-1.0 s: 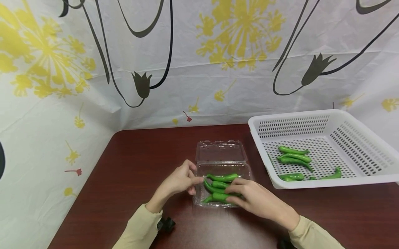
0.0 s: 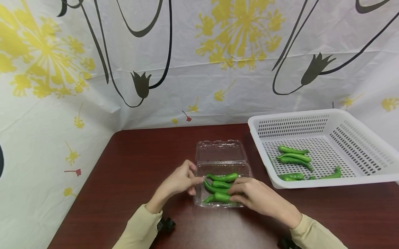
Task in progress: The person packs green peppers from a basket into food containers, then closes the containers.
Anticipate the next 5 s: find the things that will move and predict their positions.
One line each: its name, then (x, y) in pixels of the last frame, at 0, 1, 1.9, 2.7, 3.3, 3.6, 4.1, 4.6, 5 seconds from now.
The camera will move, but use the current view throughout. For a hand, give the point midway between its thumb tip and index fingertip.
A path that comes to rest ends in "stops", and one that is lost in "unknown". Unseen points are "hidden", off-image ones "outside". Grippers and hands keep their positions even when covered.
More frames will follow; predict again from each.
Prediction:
right hand: (232, 199) (233, 195) (235, 189) (239, 183) (244, 177) (246, 175) (251, 170) (255, 168) (259, 165)

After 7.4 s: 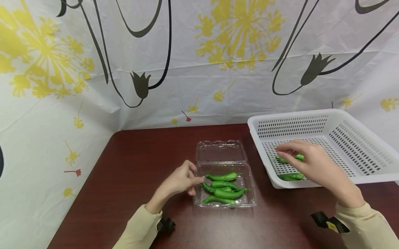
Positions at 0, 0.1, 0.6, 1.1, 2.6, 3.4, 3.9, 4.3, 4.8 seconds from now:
right hand: (281, 154) (282, 153) (284, 155) (286, 155) (289, 160) (290, 160) (289, 163) (289, 167) (290, 170)

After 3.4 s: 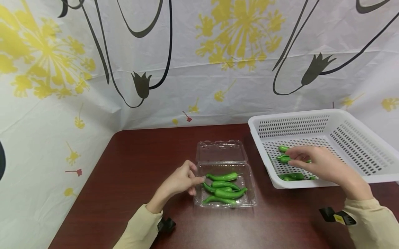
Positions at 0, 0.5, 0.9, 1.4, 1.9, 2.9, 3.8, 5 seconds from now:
right hand: (290, 160) (290, 163) (290, 167) (290, 170) (292, 173) (295, 179) (301, 181) (297, 182)

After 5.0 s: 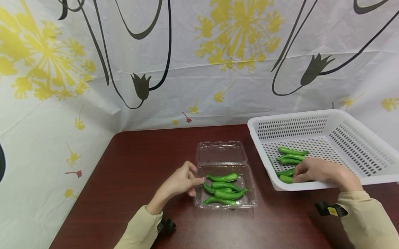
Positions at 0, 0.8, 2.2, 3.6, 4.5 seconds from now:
light green pepper with thin stem: (292, 180) (294, 173) (296, 168) (292, 161) (287, 161)
right hand: (297, 182) (298, 174) (299, 170) (296, 163) (291, 164)

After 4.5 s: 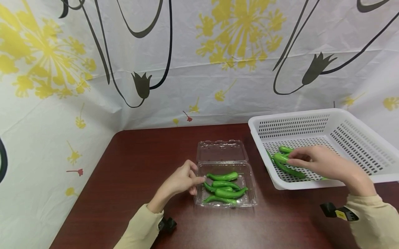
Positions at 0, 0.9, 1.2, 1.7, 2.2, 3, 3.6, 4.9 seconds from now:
light green pepper with thin stem: (288, 160) (284, 159) (283, 159) (282, 159) (278, 159) (271, 162) (269, 162) (260, 164)
right hand: (292, 163) (287, 163) (286, 163) (286, 161) (283, 163) (275, 164) (273, 164) (264, 166)

